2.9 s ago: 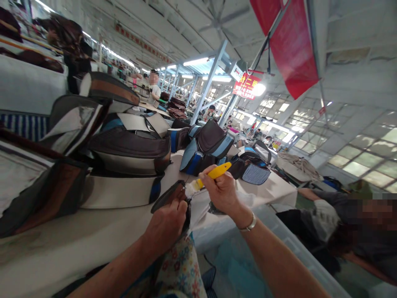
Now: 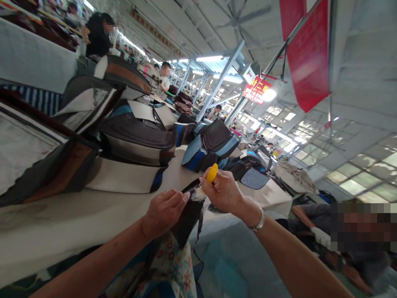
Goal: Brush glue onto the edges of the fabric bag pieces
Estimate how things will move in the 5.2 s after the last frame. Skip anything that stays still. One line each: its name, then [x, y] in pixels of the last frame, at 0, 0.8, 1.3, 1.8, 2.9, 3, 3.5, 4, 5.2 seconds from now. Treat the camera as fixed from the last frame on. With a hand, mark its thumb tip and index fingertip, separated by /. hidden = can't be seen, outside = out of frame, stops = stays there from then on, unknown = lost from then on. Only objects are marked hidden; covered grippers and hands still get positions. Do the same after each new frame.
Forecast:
yellow-handled glue brush: [207, 179] [251, 186] [229, 193] [236, 201] [222, 207] [220, 206] [242, 188] [230, 174] [210, 178]
dark brown bag piece with white lining: [188, 211] [194, 193] [197, 185] hidden [190, 189] [190, 191] [191, 193] [189, 201] [191, 210]
right hand: [202, 178]/[206, 185] [246, 183]/[243, 185] [225, 193]/[224, 192] [231, 200]/[230, 198] [229, 206]/[228, 214] [226, 205]/[225, 213] [245, 181]/[243, 186] [218, 171]/[217, 177] [205, 177]/[208, 185]

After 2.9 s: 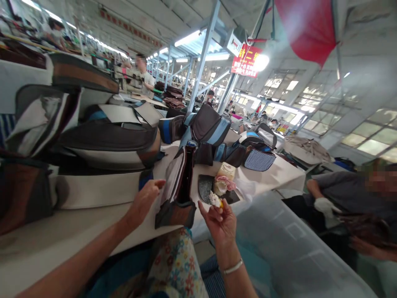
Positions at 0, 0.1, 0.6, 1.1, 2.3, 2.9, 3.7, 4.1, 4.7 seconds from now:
yellow-handled glue brush: [217, 203] [214, 203] [227, 181] [203, 168] [178, 178] [175, 169] [205, 184] [196, 177] [159, 173]
dark brown bag piece with white lining: [178, 189] [177, 191] [173, 197] [165, 208] [170, 218] [166, 217] [155, 202] [151, 212] [142, 221]
left hand: [160, 185]/[166, 181] [166, 209]/[167, 193] [171, 197]/[174, 201] [163, 201]/[164, 207] [169, 216]/[175, 210] [176, 228]/[179, 228] [148, 232]/[135, 216] [144, 205]/[150, 199] [135, 204]/[142, 198]
right hand: [225, 201]/[224, 209] [221, 200]/[221, 209] [230, 172]/[229, 178] [186, 168]/[189, 175] [170, 179]/[178, 188] [168, 180]/[180, 189] [197, 177]/[201, 185] [185, 167]/[187, 178] [142, 176]/[145, 182]

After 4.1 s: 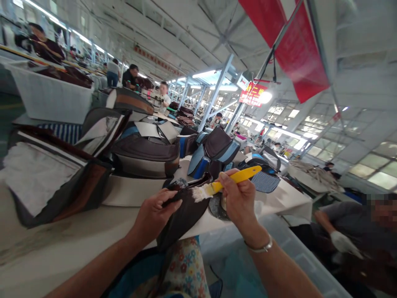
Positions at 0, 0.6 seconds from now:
yellow-handled glue brush: [226, 182] [204, 177]
right hand: [220, 175]/[219, 183] [195, 177]/[194, 182]

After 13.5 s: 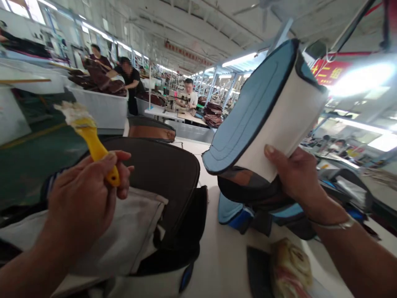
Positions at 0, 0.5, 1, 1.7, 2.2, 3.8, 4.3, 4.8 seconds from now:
yellow-handled glue brush: hidden hidden hidden outside outside [292, 272] outside outside
large blue, beige and black bag piece: [267, 116] [317, 144] [164, 225] [160, 274] stops
dark brown bag piece with white lining: hidden hidden [233, 295] [237, 288] hidden outside [246, 292] outside
right hand: [268, 149]/[267, 143] [308, 252]/[308, 246] outside outside unknown

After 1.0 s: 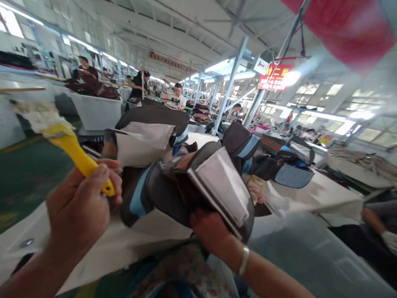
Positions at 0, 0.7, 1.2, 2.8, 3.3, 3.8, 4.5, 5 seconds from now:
yellow-handled glue brush: hidden [150, 197] [165, 194] [260, 192] [266, 204] [262, 191] [253, 164] [267, 166]
large blue, beige and black bag piece: [164, 190] [164, 230] stops
dark brown bag piece with white lining: [214, 186] [216, 181] hidden [223, 190] [222, 185] [224, 185] [229, 188] [231, 190]
right hand: [201, 221]/[196, 220] [225, 187]/[225, 189] unknown

